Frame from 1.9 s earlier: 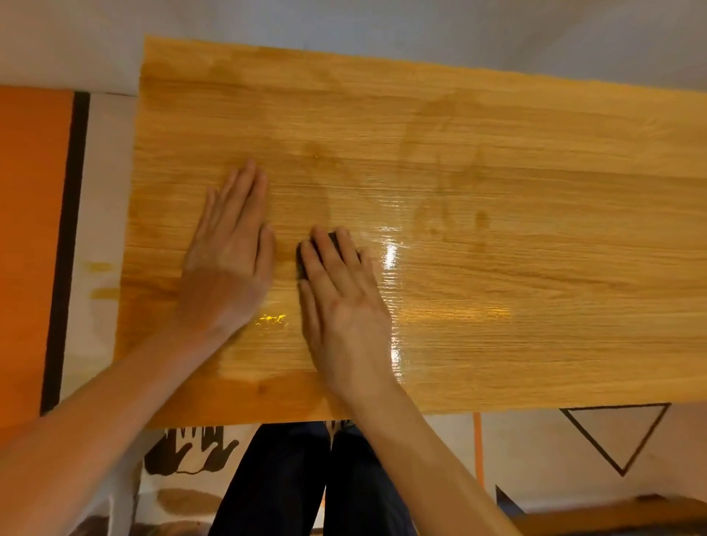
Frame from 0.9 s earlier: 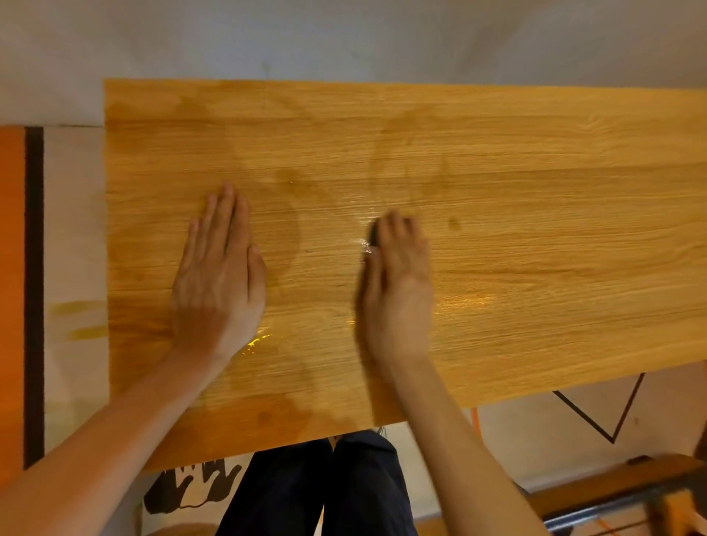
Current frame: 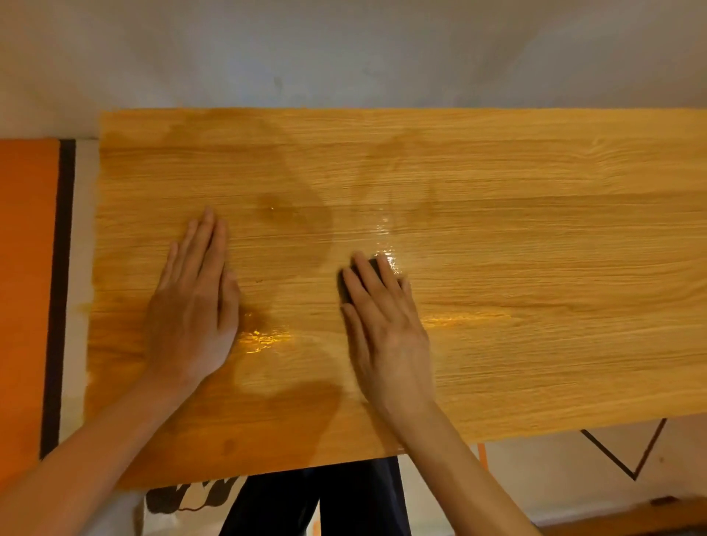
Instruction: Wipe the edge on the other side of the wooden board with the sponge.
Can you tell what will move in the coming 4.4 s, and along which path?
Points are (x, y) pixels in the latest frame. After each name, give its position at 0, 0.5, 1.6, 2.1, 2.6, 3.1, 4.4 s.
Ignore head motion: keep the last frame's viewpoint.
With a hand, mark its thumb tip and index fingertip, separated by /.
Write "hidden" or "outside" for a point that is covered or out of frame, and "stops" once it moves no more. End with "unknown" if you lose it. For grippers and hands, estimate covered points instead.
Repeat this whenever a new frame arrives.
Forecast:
dark gray sponge: (363, 281) (436, 207) (341, 258) (295, 257) (341, 184) (313, 166) (379, 129)
left hand: (228, 269)/(217, 221) (229, 269)/(215, 223) (230, 270)/(215, 223) (226, 270)/(211, 223) (222, 181)/(211, 138) (223, 176)/(214, 135) (230, 174)/(215, 131)
right hand: (350, 304)/(349, 270) (428, 225)/(426, 191) (333, 282)/(322, 247) (285, 276)/(280, 241) (332, 199)/(333, 166) (306, 183)/(303, 152) (372, 147)/(366, 117)

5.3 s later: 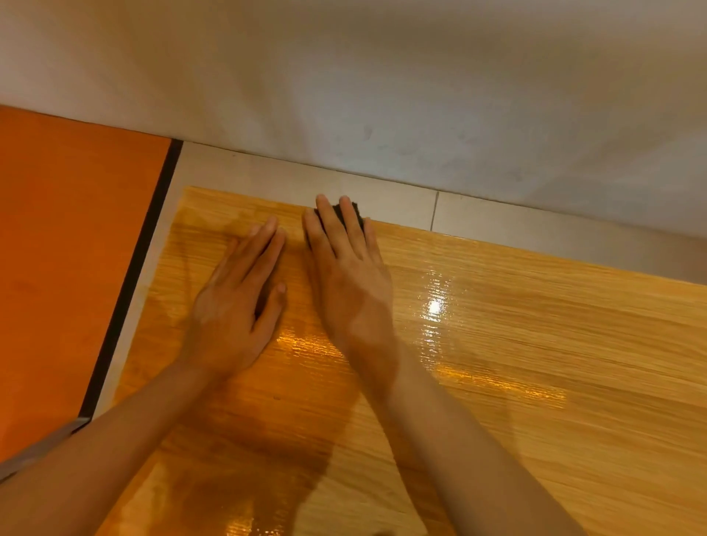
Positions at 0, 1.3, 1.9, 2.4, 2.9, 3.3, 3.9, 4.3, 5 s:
dark gray sponge: (339, 223) hidden (312, 211) (262, 204) (222, 216) (235, 206) (184, 186) (162, 238) (159, 243)
left hand: (284, 282)/(276, 232) (212, 329)/(197, 276) (205, 335)/(195, 282) (202, 336)/(192, 282) (200, 334)/(192, 280) (202, 348)/(184, 297) (189, 387)/(157, 343) (191, 385)/(160, 343) (188, 390)/(152, 345)
right hand: (316, 251)/(316, 209) (225, 168)/(246, 189) (296, 215)/(313, 188) (243, 218)/(261, 183) (207, 239)/(217, 200) (223, 225)/(229, 190) (162, 184)/(165, 171) (145, 275)/(154, 265) (143, 260)/(146, 243)

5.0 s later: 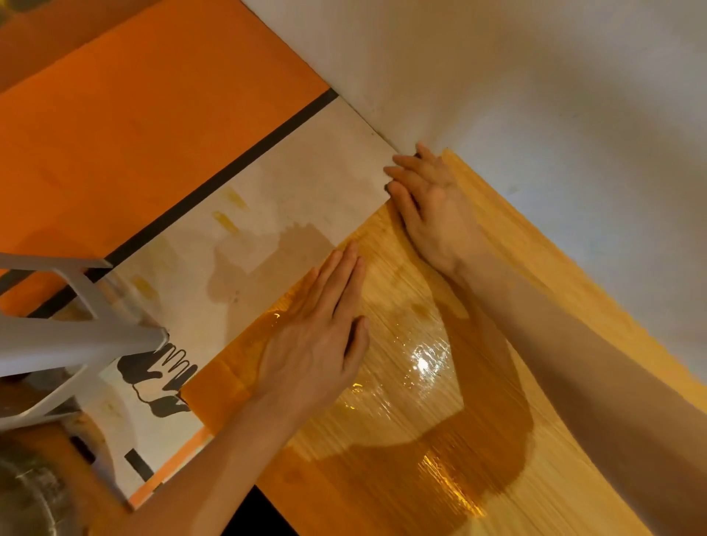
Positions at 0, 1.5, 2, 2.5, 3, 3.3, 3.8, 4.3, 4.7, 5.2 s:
dark gray sponge: (409, 179) (460, 318) (406, 338) (392, 386) (389, 340) (426, 275) (389, 268) (335, 277) (339, 244) (309, 265)
left hand: (365, 314)/(355, 258) (334, 340)/(318, 284) (335, 341)/(318, 282) (334, 338)/(317, 281) (333, 340)/(317, 283) (315, 351)/(299, 294) (291, 360)/(268, 308) stops
right hand: (394, 185)/(388, 171) (459, 340)/(451, 299) (400, 361)/(398, 317) (381, 415)/(385, 367) (386, 361)/(381, 316) (416, 284)/(421, 250) (378, 283)/(381, 247) (329, 300)/(322, 266) (329, 259)/(319, 238) (282, 253)/(309, 270)

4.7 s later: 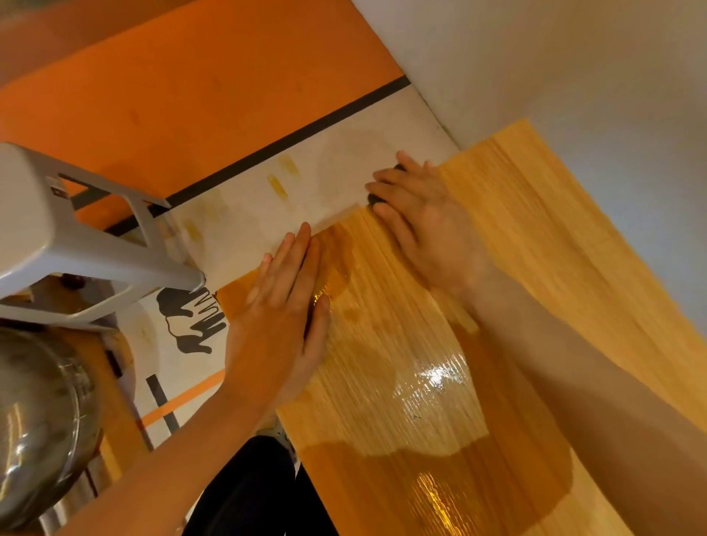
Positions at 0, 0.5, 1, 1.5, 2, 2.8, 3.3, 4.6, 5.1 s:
dark gray sponge: (391, 190) (358, 206) (317, 237) (270, 261) (293, 268) (439, 282) (387, 352) (322, 237) (278, 256)
left hand: (324, 290)/(312, 238) (322, 286)/(310, 234) (267, 304)/(252, 257) (257, 329)/(242, 276) (259, 329)/(239, 274) (261, 350)/(235, 292) (264, 355)/(239, 296) (250, 361)/(218, 312) (251, 363)/(218, 313)
right hand: (379, 200)/(372, 184) (334, 186)/(355, 214) (299, 238)/(299, 231) (260, 281)/(256, 250) (290, 293)/(286, 253) (426, 290)/(444, 254) (383, 357)/(385, 316) (308, 227)/(308, 229) (252, 243)/(271, 257)

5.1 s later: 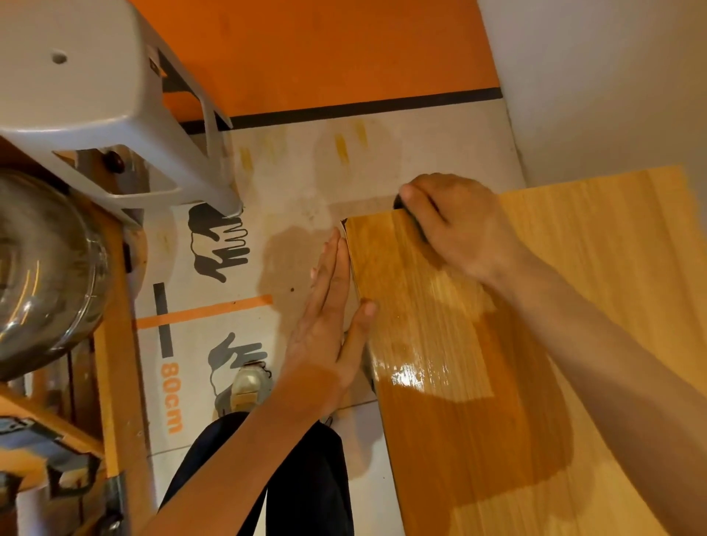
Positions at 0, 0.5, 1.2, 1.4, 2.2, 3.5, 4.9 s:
dark gray sponge: (415, 206) (357, 231) (357, 229) (361, 284) (371, 338) (366, 263) (484, 422)
left hand: (370, 297)/(337, 239) (366, 296)/(338, 240) (359, 297)/(343, 239) (350, 299)/(341, 243) (339, 314)/(347, 250) (335, 239)/(347, 200) (485, 390)/(495, 361)
right hand: (404, 182)/(400, 205) (348, 220)/(342, 190) (352, 233)/(350, 195) (360, 308)/(355, 263) (364, 358)/(380, 310) (358, 282)/(379, 238) (481, 440)/(515, 451)

